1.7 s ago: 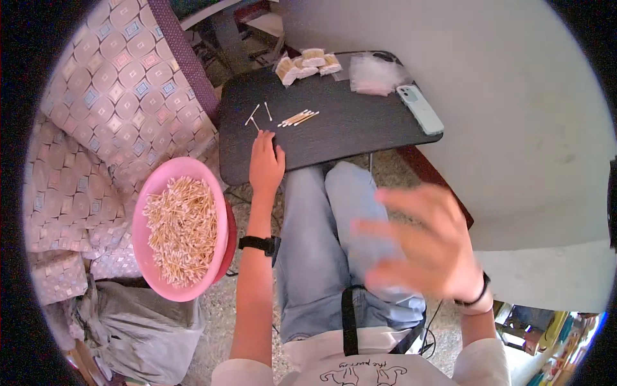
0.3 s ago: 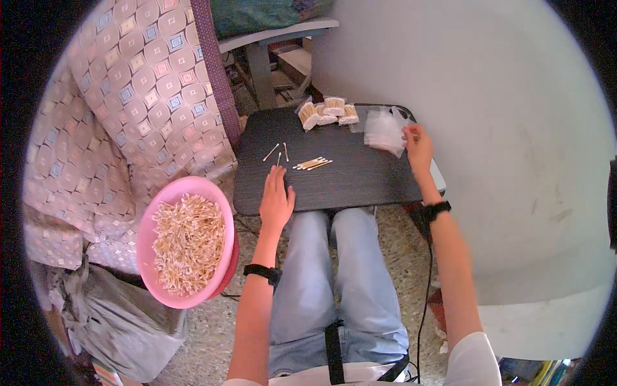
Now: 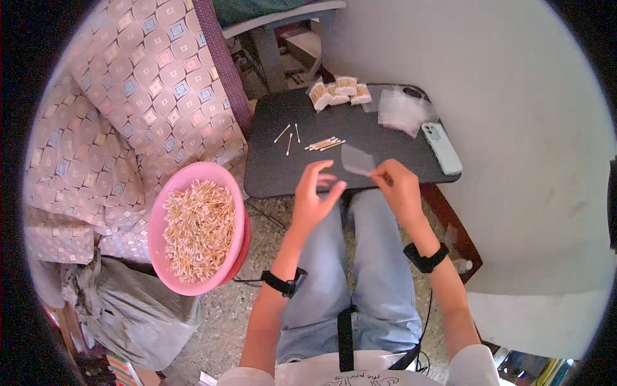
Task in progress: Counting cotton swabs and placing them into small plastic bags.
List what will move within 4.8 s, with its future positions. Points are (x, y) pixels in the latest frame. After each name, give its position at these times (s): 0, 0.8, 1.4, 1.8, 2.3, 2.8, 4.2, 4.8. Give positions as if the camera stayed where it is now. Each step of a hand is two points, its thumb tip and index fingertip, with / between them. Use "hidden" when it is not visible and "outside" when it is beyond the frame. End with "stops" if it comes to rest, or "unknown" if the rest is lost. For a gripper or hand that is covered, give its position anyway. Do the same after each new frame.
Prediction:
small clear plastic bag: (358, 160) (347, 190) (356, 203) (361, 201) (358, 186) (364, 135) stops
small bundle of cotton swabs: (325, 144) (325, 144) (325, 144) (325, 144) (325, 144) (325, 144) (303, 151) (309, 150)
left hand: (338, 183)/(328, 163) (342, 208)/(342, 194) (348, 209)/(349, 197) (350, 217)/(353, 207) (366, 215)/(362, 205) (310, 167)/(302, 149) (290, 139)/(290, 131) (306, 149)/(305, 134)
right hand: (374, 175)/(381, 173) (360, 207)/(361, 201) (369, 212)/(370, 198) (379, 213)/(380, 206) (378, 215)/(384, 210) (371, 150)/(376, 143) (319, 160)/(311, 142) (321, 159)/(314, 139)

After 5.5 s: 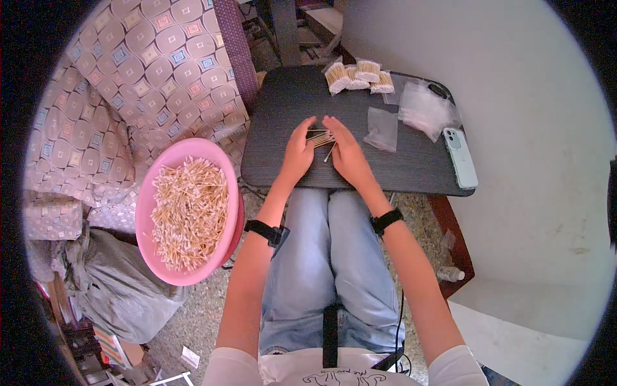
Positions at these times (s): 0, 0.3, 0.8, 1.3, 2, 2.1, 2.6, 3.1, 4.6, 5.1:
small clear plastic bag: (381, 129) (381, 129) (381, 129) (381, 129) (381, 129) (381, 129) (381, 129) (381, 129) (381, 161) (384, 180)
small bundle of cotton swabs: (321, 139) (322, 139) (324, 145) (328, 147) (323, 154) (324, 153) (326, 154) (360, 209) (386, 164) (385, 185)
left hand: (311, 143)/(314, 119) (317, 142)/(320, 122) (311, 121)/(314, 113) (309, 123)/(312, 114) (319, 160)/(322, 148) (319, 158)/(318, 150) (321, 158)/(318, 152) (353, 210)/(350, 202) (376, 172)/(374, 159) (382, 177)/(383, 169)
right hand: (335, 147)/(327, 121) (331, 149)/(328, 125) (330, 150)/(324, 131) (341, 133)/(334, 119) (335, 161)/(330, 150) (334, 161)/(332, 153) (333, 159)/(333, 152) (367, 208)/(365, 218) (391, 167)/(393, 171) (384, 188)/(386, 177)

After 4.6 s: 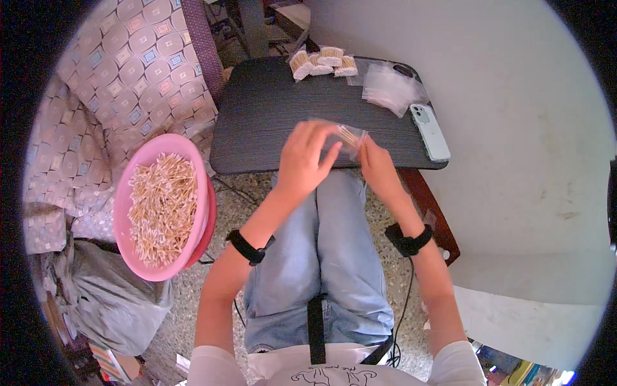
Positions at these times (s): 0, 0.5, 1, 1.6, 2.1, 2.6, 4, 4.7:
small clear plastic bag: (345, 137) (349, 155) (348, 160) (338, 157) (338, 159) (337, 165) (347, 133) (346, 133)
small bundle of cotton swabs: (348, 136) (348, 156) (344, 166) (337, 166) (334, 171) (334, 178) (343, 142) (344, 142)
left hand: (340, 147)/(337, 134) (347, 151)/(348, 144) (348, 153)/(349, 143) (335, 157)/(334, 153) (331, 157)/(333, 155) (335, 161)/(337, 157) outside (405, 369)/(374, 365)
right hand: (357, 144)/(360, 148) (350, 163)/(352, 153) (363, 137)/(330, 139) (358, 150)/(351, 152) (353, 159)/(350, 149) (345, 169)/(346, 165) (370, 127)/(382, 113) (372, 130)/(380, 117)

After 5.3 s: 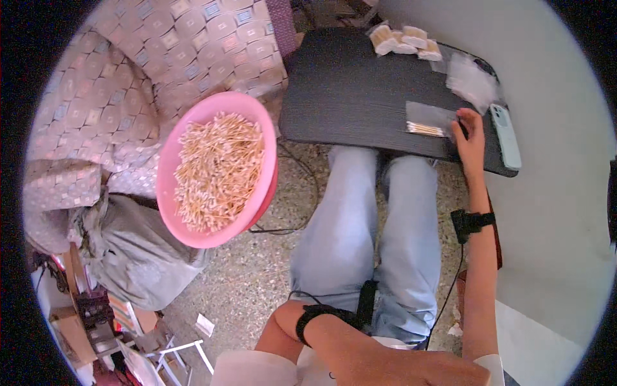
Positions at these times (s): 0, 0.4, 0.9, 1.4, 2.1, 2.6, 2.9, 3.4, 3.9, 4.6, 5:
left hand: outside outside outside outside outside outside outside outside outside (222, 199)/(216, 170) (232, 212)/(226, 168)

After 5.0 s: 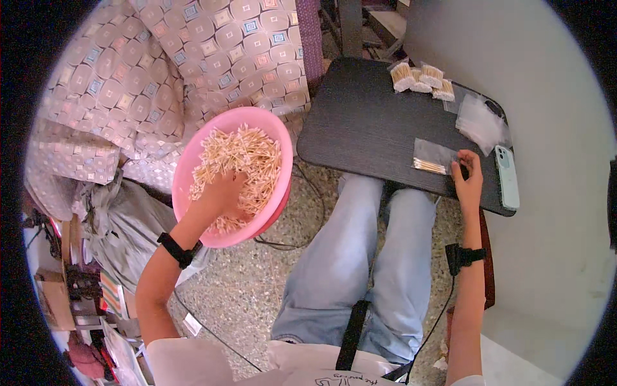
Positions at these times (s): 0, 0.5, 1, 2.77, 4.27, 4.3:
handful of cotton swabs: hidden (232, 186) (226, 170) (208, 138) (422, 114) (424, 115)
left hand: (241, 218)/(242, 177) (243, 204)/(245, 178) (226, 177)/(225, 165) (214, 148)/(210, 138) (420, 110)/(421, 98) (419, 111)/(421, 99)

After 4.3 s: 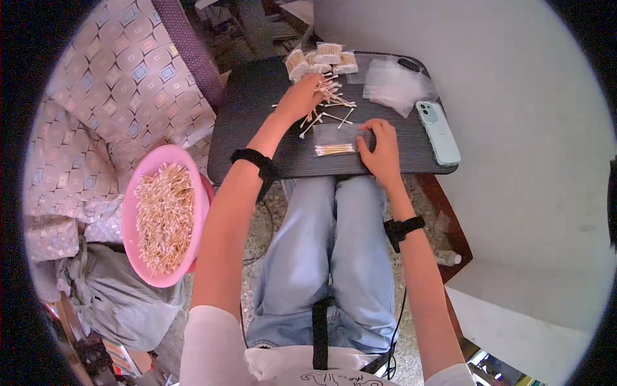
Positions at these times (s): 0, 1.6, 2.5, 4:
handful of cotton swabs: (325, 96) (299, 93) stops
left hand: (322, 94)/(322, 81) (295, 147)/(302, 130) (280, 135)/(286, 124) (287, 135)/(287, 128)
right hand: (360, 141)/(364, 128) (351, 139)/(352, 119) (342, 117)/(342, 98) (342, 105)/(345, 102)

